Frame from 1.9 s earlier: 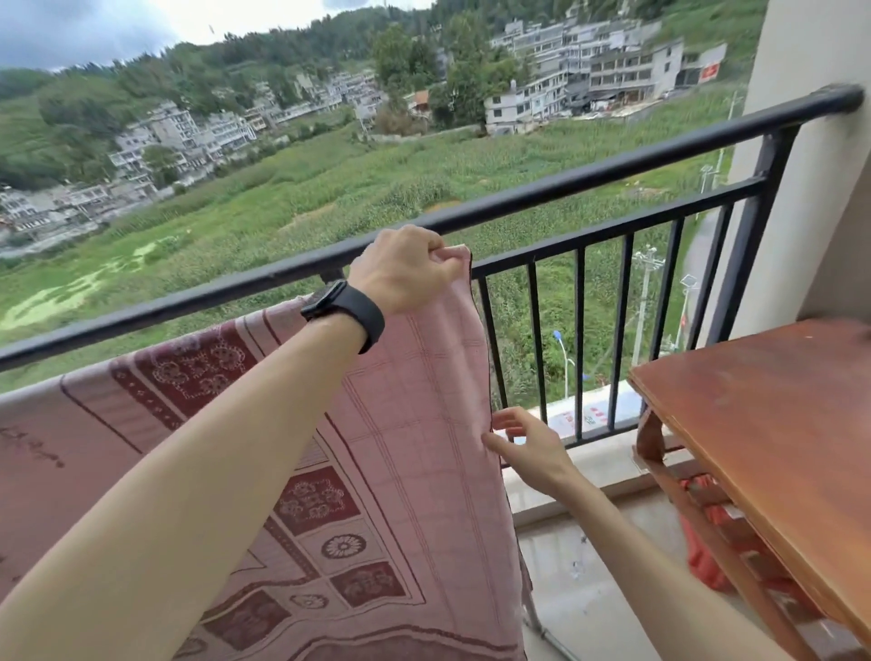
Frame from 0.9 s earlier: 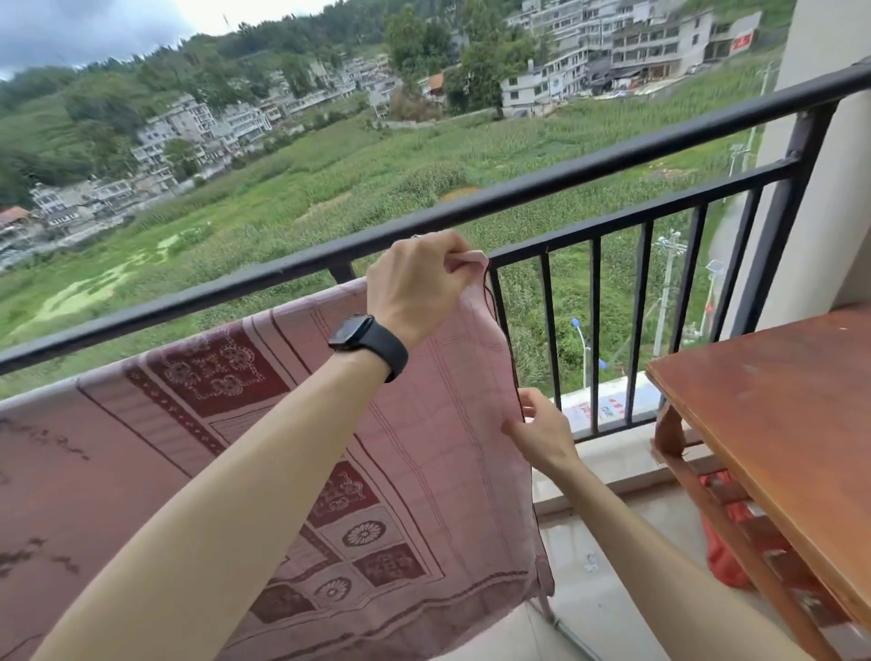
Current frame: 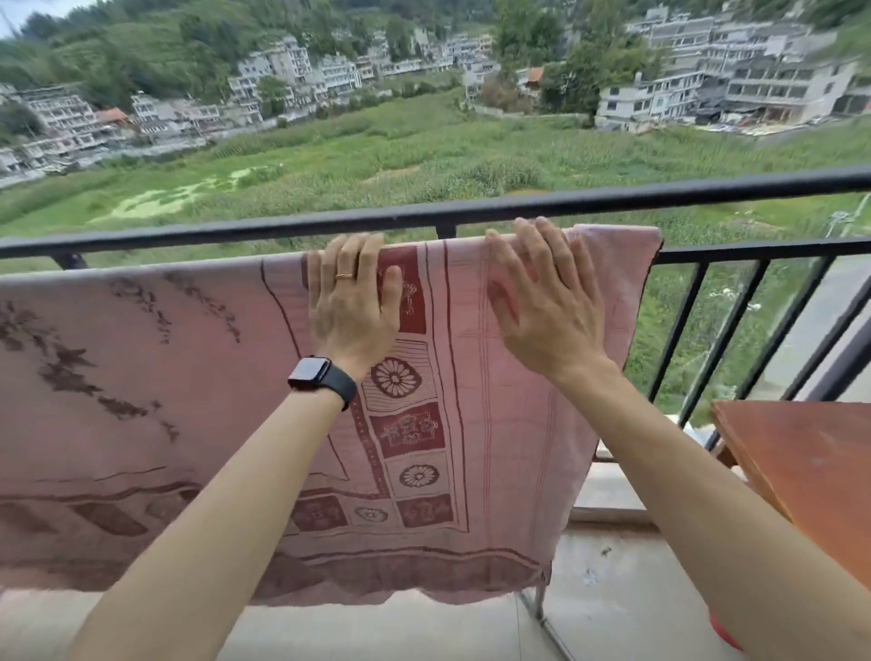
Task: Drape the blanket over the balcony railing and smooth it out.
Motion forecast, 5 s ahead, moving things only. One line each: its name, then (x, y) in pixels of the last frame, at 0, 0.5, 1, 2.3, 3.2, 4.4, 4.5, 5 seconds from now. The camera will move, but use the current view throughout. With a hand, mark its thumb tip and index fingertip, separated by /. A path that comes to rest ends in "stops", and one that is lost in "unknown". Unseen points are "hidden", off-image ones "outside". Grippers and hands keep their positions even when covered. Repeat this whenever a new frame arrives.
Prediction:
pink patterned blanket: (259, 423) (287, 403) (251, 399) (281, 365) (281, 365) outside outside outside
left hand: (388, 269)/(376, 246) (336, 238)/(326, 246) (192, 261)/(185, 244) outside outside outside outside outside
right hand: (495, 286)/(499, 235) (460, 232)/(480, 229) (333, 283)/(353, 244) (7, 495)/(12, 488) outside outside outside outside

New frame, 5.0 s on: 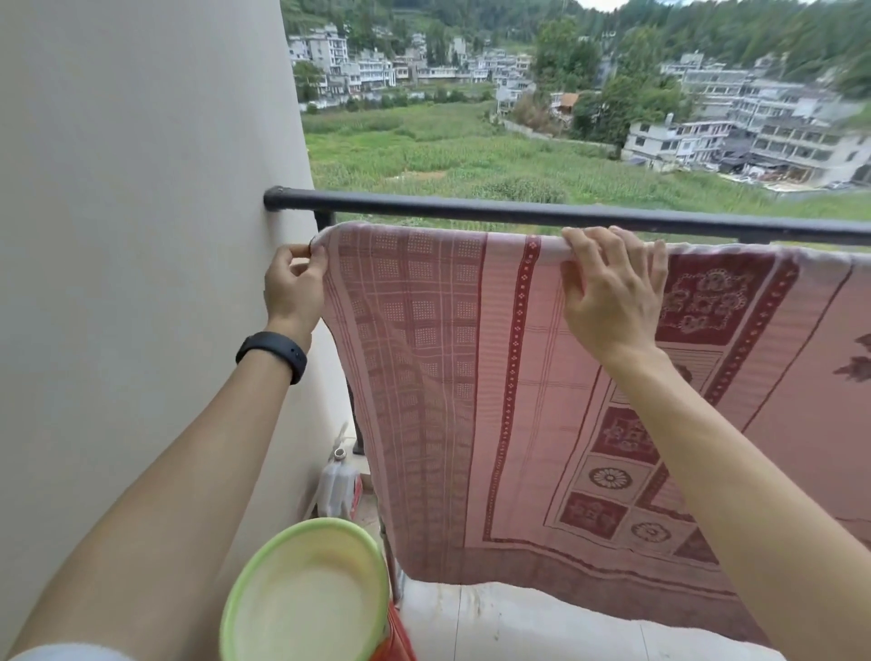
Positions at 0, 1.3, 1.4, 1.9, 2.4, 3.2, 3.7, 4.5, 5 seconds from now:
pink patterned blanket: (626, 423) (505, 345) (506, 346) (535, 350) (576, 361) (771, 414) outside (746, 408) (746, 408)
left hand: (319, 244)/(320, 256) (380, 371)/(379, 376) (376, 369)/(374, 371) (403, 275)/(402, 267) (480, 238)/(475, 230) (692, 272)/(665, 276) outside outside outside
right hand: (565, 267)/(573, 231) (374, 233)/(388, 242) (372, 238)/(384, 245) (428, 244)/(445, 237) (565, 237)/(570, 250) outside/(867, 283) outside outside outside

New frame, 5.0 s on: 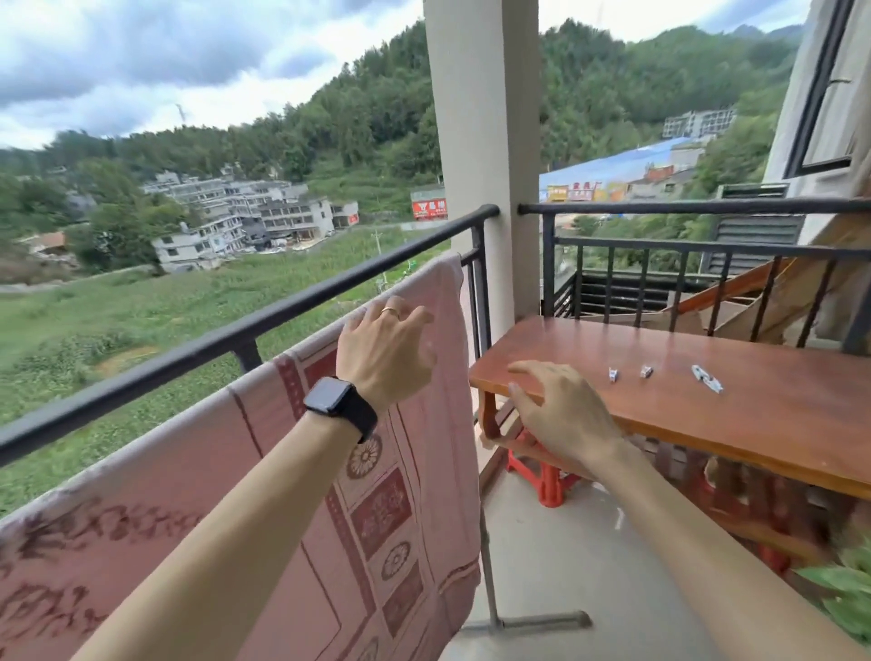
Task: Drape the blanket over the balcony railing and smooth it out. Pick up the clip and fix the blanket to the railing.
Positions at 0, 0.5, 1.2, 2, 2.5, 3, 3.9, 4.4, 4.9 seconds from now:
pink patterned blanket: (272, 518) (393, 355) (587, 220) (463, 356) (577, 357) stops
white plastic clip: (614, 373) (614, 373) (614, 373) (614, 373) (614, 373) (614, 373) (634, 448) (530, 432) outside
white plastic clip: (646, 371) (646, 371) (646, 371) (646, 371) (646, 371) (646, 371) (679, 457) (552, 456) (95, 656)
left hand: (430, 342)/(428, 314) (443, 255)/(421, 266) (439, 270)/(428, 281) (381, 288)/(375, 301) (483, 383)/(474, 386) (602, 455)/(602, 458) (625, 479)/(614, 470) (522, 463)/(524, 447) outside
right hand: (513, 386)/(507, 371) (439, 311)/(443, 281) (448, 355)/(430, 350) (407, 455)/(419, 450) (530, 403)/(516, 394) (689, 454)/(678, 449) (706, 479)/(674, 468) (565, 476)/(539, 460) (111, 657)/(78, 624)

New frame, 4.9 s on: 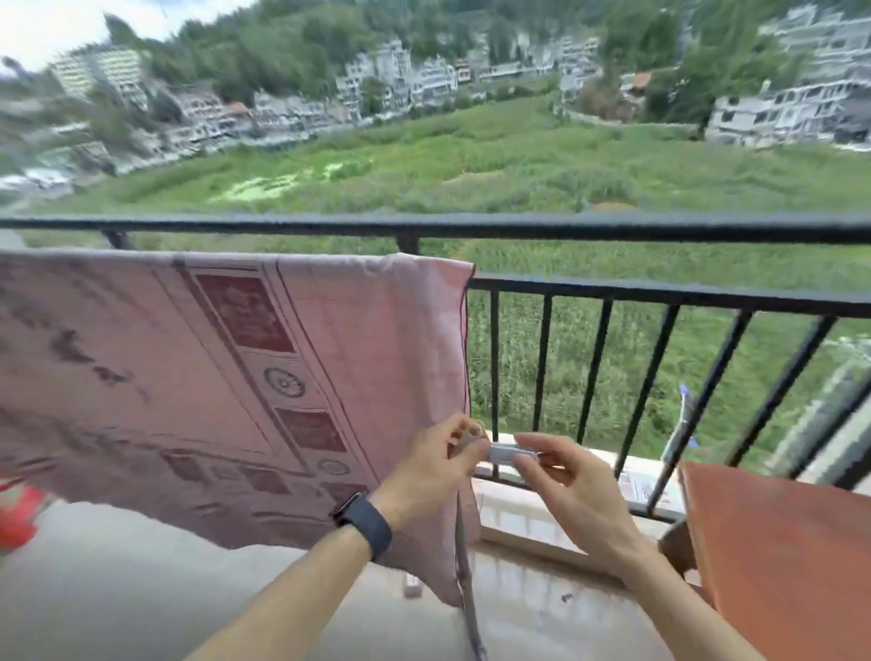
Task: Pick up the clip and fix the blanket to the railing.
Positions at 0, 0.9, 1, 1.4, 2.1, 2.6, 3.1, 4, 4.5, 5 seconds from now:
pink patterned blanket: (218, 395) (270, 404) (273, 401) (282, 433) (340, 433) (340, 433) (398, 423) (371, 445) (388, 467) (363, 455)
white plastic clip: (467, 442) (502, 275) (513, 278) (570, 297) (744, 550) (741, 585) (709, 580) (573, 611) (612, 606) (562, 593)
white plastic clip: (510, 454) (535, 324) (528, 327) (528, 336) (574, 328) (574, 328) (574, 328) hidden hidden hidden
left hand: (491, 441)/(486, 442) (505, 288)/(497, 288) (517, 293)/(504, 291) (561, 304)/(536, 310) (633, 532)/(593, 490) (650, 606)/(636, 593) (578, 540)/(585, 509) (553, 551)/(549, 547) (570, 569)/(559, 561) (562, 574)/(565, 567)
right hand: (514, 463)/(514, 443) (559, 337)/(555, 327) (551, 332)/(549, 327) (562, 331)/(563, 331) (648, 527)/(617, 496) (653, 605)/(650, 583) (653, 626)/(649, 612) (536, 626)/(535, 618) (583, 628)/(576, 617) (536, 586)/(530, 590)

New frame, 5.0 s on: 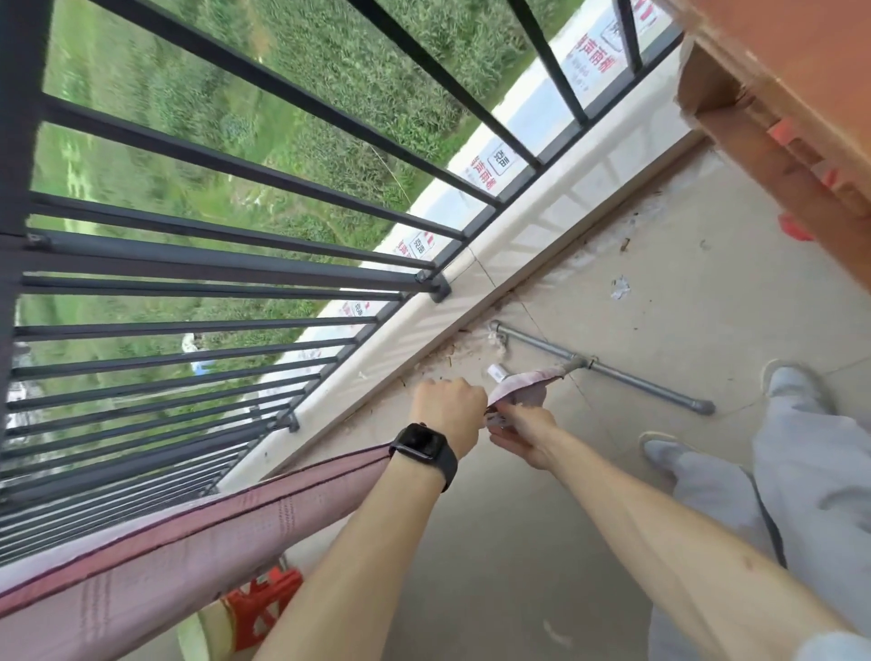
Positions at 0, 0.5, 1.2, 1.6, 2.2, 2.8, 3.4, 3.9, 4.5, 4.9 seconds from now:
pink patterned blanket: (170, 566) (233, 538) (253, 528) (261, 529) (281, 533) (294, 532) (305, 512) (300, 520) (242, 325) (242, 325)
white plastic clip: (498, 421) (545, 444) (555, 406) (558, 403) (563, 398) (543, 383) (530, 386) (535, 391) (535, 391) hidden
left hand: (480, 405)/(466, 413) (478, 405)/(482, 406) (493, 392)/(490, 394) (486, 393)/(484, 403) (522, 385)/(496, 397) (514, 385)/(501, 393) (513, 383)/(506, 391) (499, 400)/(505, 399) outside unknown
right hand: (490, 404)/(489, 411) (545, 432)/(526, 432) (544, 414)/(547, 397) (517, 417)/(506, 372) (548, 386)/(551, 385) (550, 398)/(542, 374) (535, 394)/(526, 385) (580, 374)/(557, 356) outside unknown

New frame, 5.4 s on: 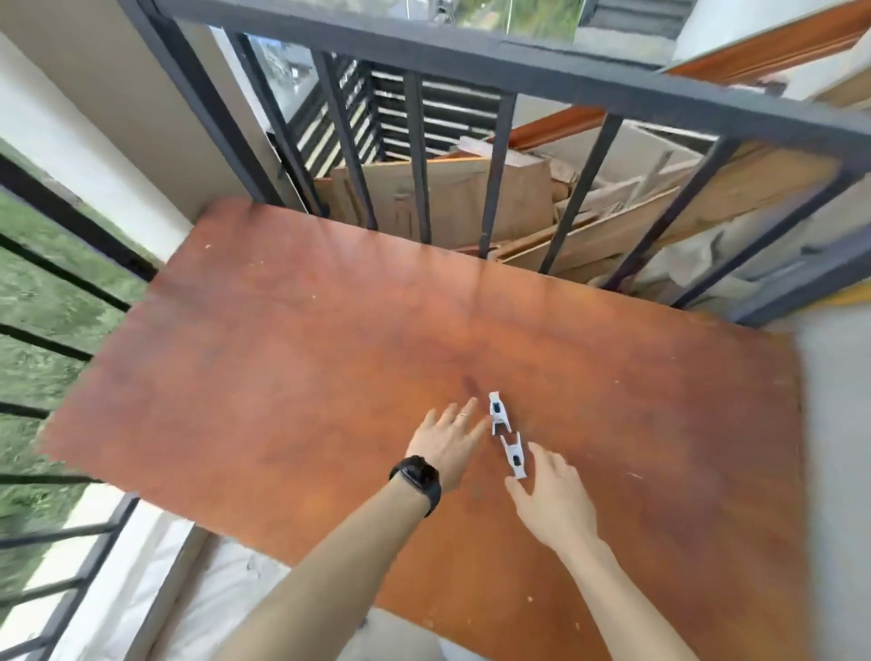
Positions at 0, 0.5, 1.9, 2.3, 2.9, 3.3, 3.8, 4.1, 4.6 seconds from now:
white plastic clip: (498, 412) (443, 455) hidden hidden hidden hidden hidden hidden hidden
white plastic clip: (514, 455) (487, 460) hidden hidden hidden hidden hidden hidden hidden
left hand: (458, 459)/(487, 409) (431, 453)/(429, 438) unknown
right hand: (511, 474)/(531, 443) (486, 469)/(484, 458) unknown

